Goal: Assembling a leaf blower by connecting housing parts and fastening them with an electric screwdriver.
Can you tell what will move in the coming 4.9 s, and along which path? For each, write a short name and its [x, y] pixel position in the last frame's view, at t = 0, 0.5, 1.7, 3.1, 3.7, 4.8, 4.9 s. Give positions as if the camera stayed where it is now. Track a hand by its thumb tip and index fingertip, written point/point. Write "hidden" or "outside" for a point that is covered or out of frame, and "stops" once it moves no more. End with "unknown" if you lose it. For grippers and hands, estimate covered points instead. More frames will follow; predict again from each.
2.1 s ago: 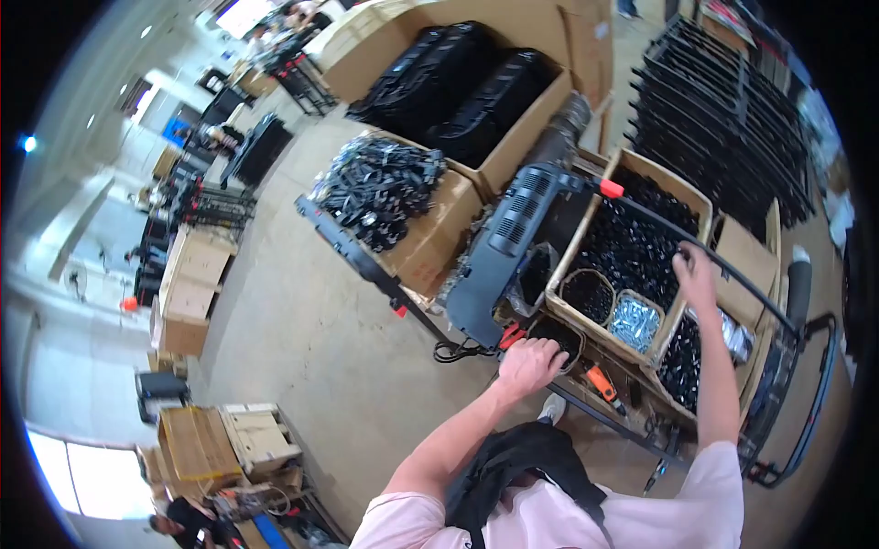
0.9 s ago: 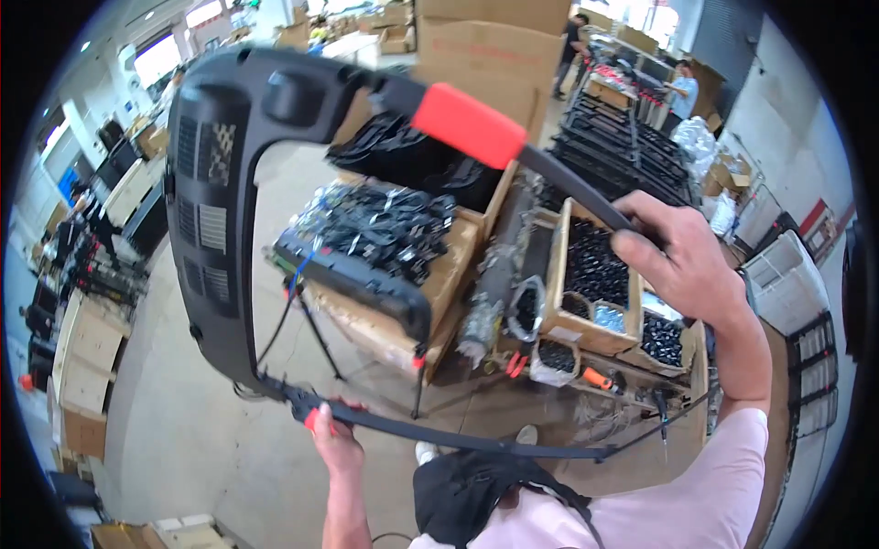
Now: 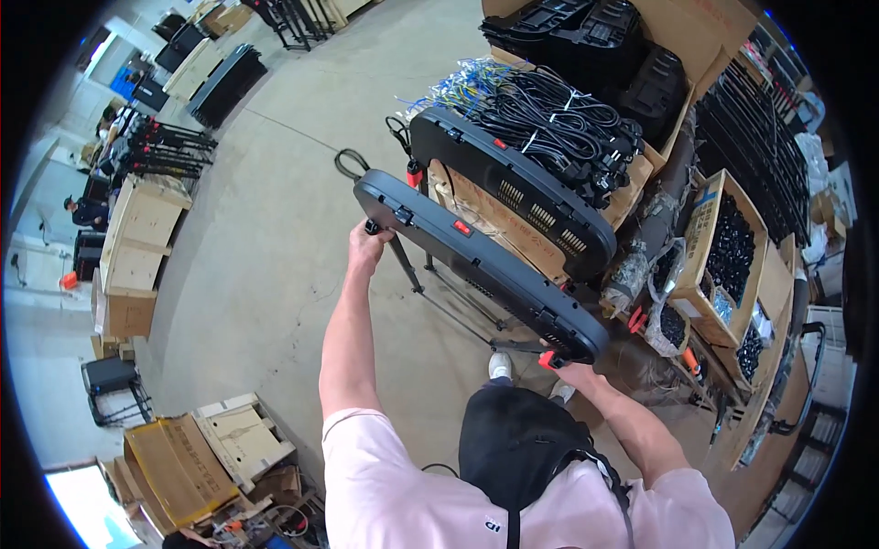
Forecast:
black tube frame with vented plastic housing: [481, 268] [482, 228] hidden hidden [453, 210] stops
bare black tube frame with red clips: hidden hidden [810, 410] [793, 459] [749, 489] [827, 298] [821, 283]
left hand: [392, 233]/[389, 224] [396, 202]/[383, 190] [539, 352]/[537, 339] [753, 456]/[747, 453] [735, 501]/[729, 500] [665, 262]/[661, 271] [651, 254]/[646, 262]
right hand: [544, 358]/[545, 345] [541, 323]/[545, 320] [784, 424]/[785, 423] [761, 477]/[755, 476] [664, 479]/[666, 466] [770, 454]/[767, 454] [775, 444]/[772, 444]

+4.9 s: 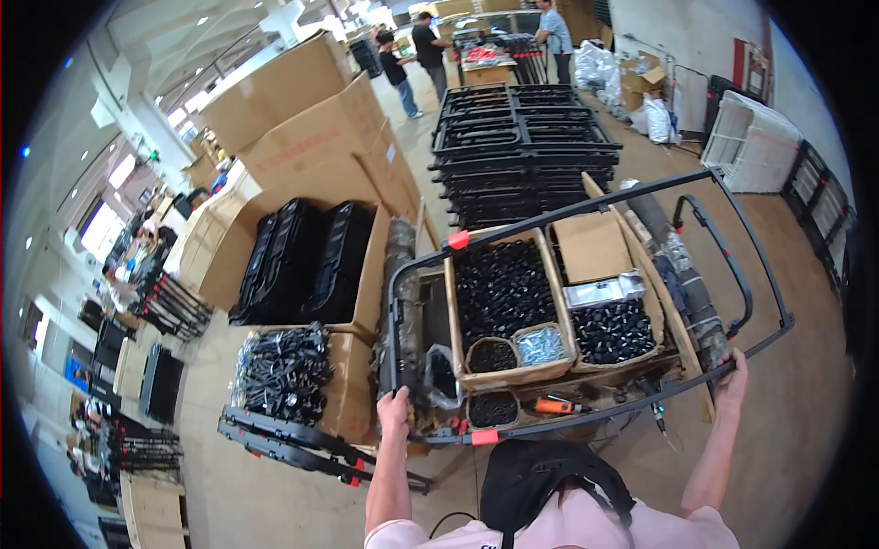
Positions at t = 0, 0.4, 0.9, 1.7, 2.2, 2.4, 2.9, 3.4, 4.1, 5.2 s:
bare black tube frame with red clips: [566, 213] [560, 235] [550, 265] [534, 256] [552, 263] stops
black pistol-grip power drill: [654, 405] [654, 405] [654, 405] [658, 410] [660, 414] [702, 414] [756, 356] [754, 352] [748, 354] [733, 279]
left hand: [406, 388]/[406, 397] [393, 390]/[396, 398] [387, 400]/[378, 396] [514, 377]/[511, 372] [652, 362]/[652, 363] [701, 355]/[700, 356] [757, 337]/[754, 343] [754, 337]/[752, 342] [748, 344]/[747, 349] [734, 274]/[729, 278]
right hand: [736, 350]/[732, 354] [707, 353]/[703, 358] [665, 400]/[664, 391] [622, 394]/[625, 393] [660, 431]/[663, 423] [698, 433]/[700, 436] [747, 367]/[747, 375] [746, 366]/[746, 378] [740, 369]/[741, 373] [724, 296]/[725, 308]

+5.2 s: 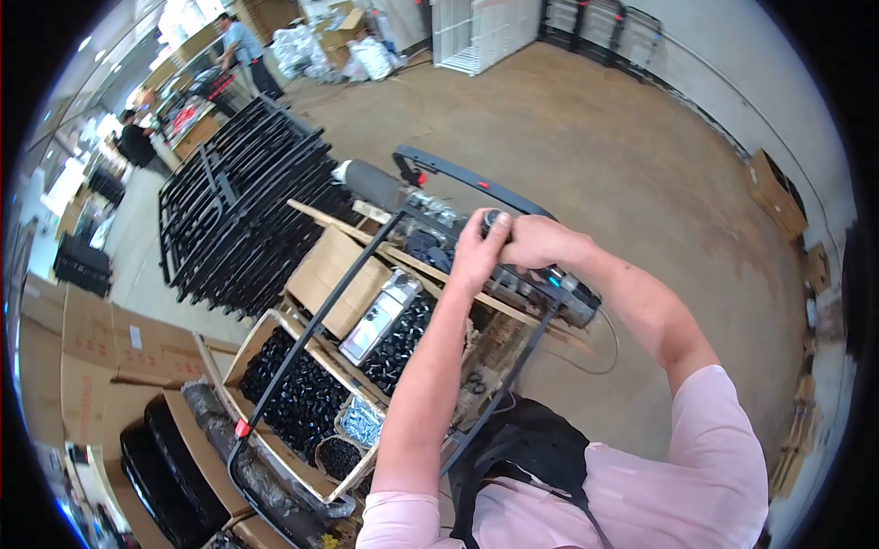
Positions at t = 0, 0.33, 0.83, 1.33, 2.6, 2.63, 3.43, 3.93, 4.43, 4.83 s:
black pistol-grip power drill: [505, 233] [396, 173] [381, 176] [381, 183] [314, 438] [313, 446] [296, 465] [294, 462] stops
left hand: [504, 216]/[504, 217] [394, 155]/[397, 158] [379, 160]/[382, 162] [380, 165]/[383, 168] [298, 417]/[319, 418] [297, 424]/[315, 426] [279, 452]/[293, 457] stops
right hand: [506, 256]/[518, 262] [403, 188]/[414, 195] [394, 186]/[403, 193] [395, 194]/[404, 202] [346, 451]/[320, 433] [342, 456]/[317, 437] [315, 476]/[296, 455] [314, 474]/[297, 455] [309, 472]/[290, 448] [305, 470]/[290, 449]

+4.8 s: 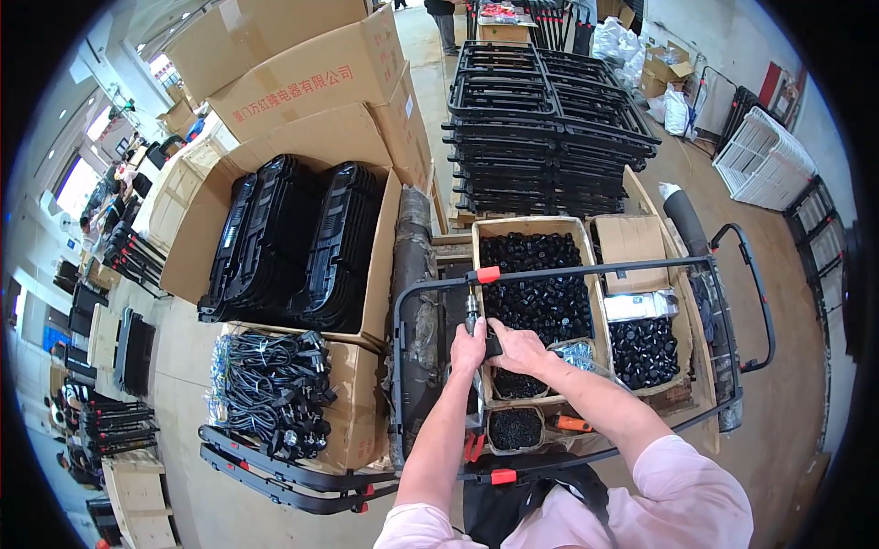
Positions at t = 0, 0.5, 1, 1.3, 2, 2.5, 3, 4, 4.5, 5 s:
black pistol-grip power drill: [482, 338] [482, 339] [478, 344] [490, 346] [497, 339] [497, 332] [495, 325] [500, 351] [527, 462] [488, 517]
left hand: [481, 319]/[469, 331] [484, 322]/[467, 333] [481, 329]/[466, 340] [494, 331]/[475, 339] [500, 326]/[481, 334] [503, 322]/[479, 328] [502, 317]/[479, 323] [507, 338]/[483, 344] [536, 468]/[518, 459] [488, 508]/[487, 512]
right hand: [492, 360]/[497, 330] [492, 367]/[493, 341] [492, 373]/[492, 346] [503, 375]/[507, 342] [512, 368]/[517, 340] [512, 363]/[515, 324] [509, 358]/[510, 335] [514, 380]/[515, 355] [545, 498]/[545, 471] [512, 537]/[506, 513]

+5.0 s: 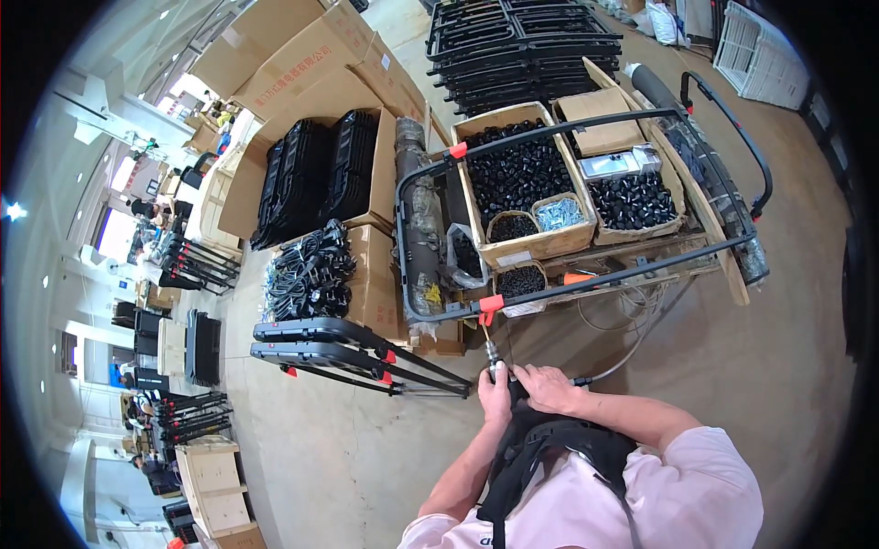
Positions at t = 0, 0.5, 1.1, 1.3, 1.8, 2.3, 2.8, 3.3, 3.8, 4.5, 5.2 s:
black pistol-grip power drill: [501, 375] [493, 364] [493, 356] [492, 354] [490, 354] [491, 361] [507, 362] [508, 356] [508, 350] [506, 355] [560, 363]
left hand: [500, 363]/[503, 373] [493, 353]/[493, 362] [495, 346]/[491, 358] [495, 343]/[491, 355] [493, 345]/[491, 353] [494, 351]/[494, 360] [509, 352]/[508, 361] [510, 348]/[510, 357] [511, 342]/[509, 351] [510, 346]/[508, 354] [558, 359]/[550, 358]
right hand: [529, 399]/[517, 366] [513, 395]/[510, 362] [511, 390]/[511, 353] [511, 388]/[510, 351] [511, 388]/[506, 367] [512, 394]/[506, 372] [525, 394]/[522, 363] [528, 391]/[526, 358] [527, 386]/[526, 349] [525, 388]/[523, 367] [568, 391]/[571, 369]

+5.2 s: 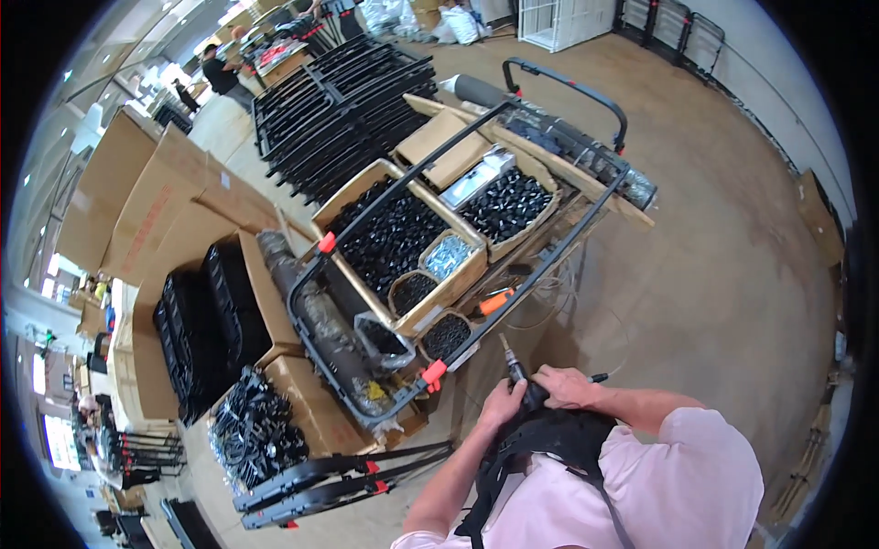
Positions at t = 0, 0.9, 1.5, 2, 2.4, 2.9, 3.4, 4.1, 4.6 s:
black pistol-grip power drill: [525, 383] [590, 222] stops
small black plastic end cap: hidden hidden [508, 214] [489, 128] [492, 105] [499, 107] stops
small black plastic end cap: hidden hidden hidden [518, 206] [558, 193] [609, 186] [639, 181] [630, 185] [628, 181]
left hand: [521, 381]/[513, 384] [526, 223]/[523, 215] [513, 211]/[508, 211] [494, 127]/[487, 130] [500, 105]/[494, 106] [499, 109]/[501, 104] stops
right hand: [548, 400]/[538, 382] [582, 254]/[580, 235] [562, 204]/[563, 206] [522, 216]/[522, 214] [559, 197]/[554, 195] [609, 192]/[605, 186] [641, 188]/[637, 179] [630, 193]/[629, 183] [625, 182]/[632, 183]

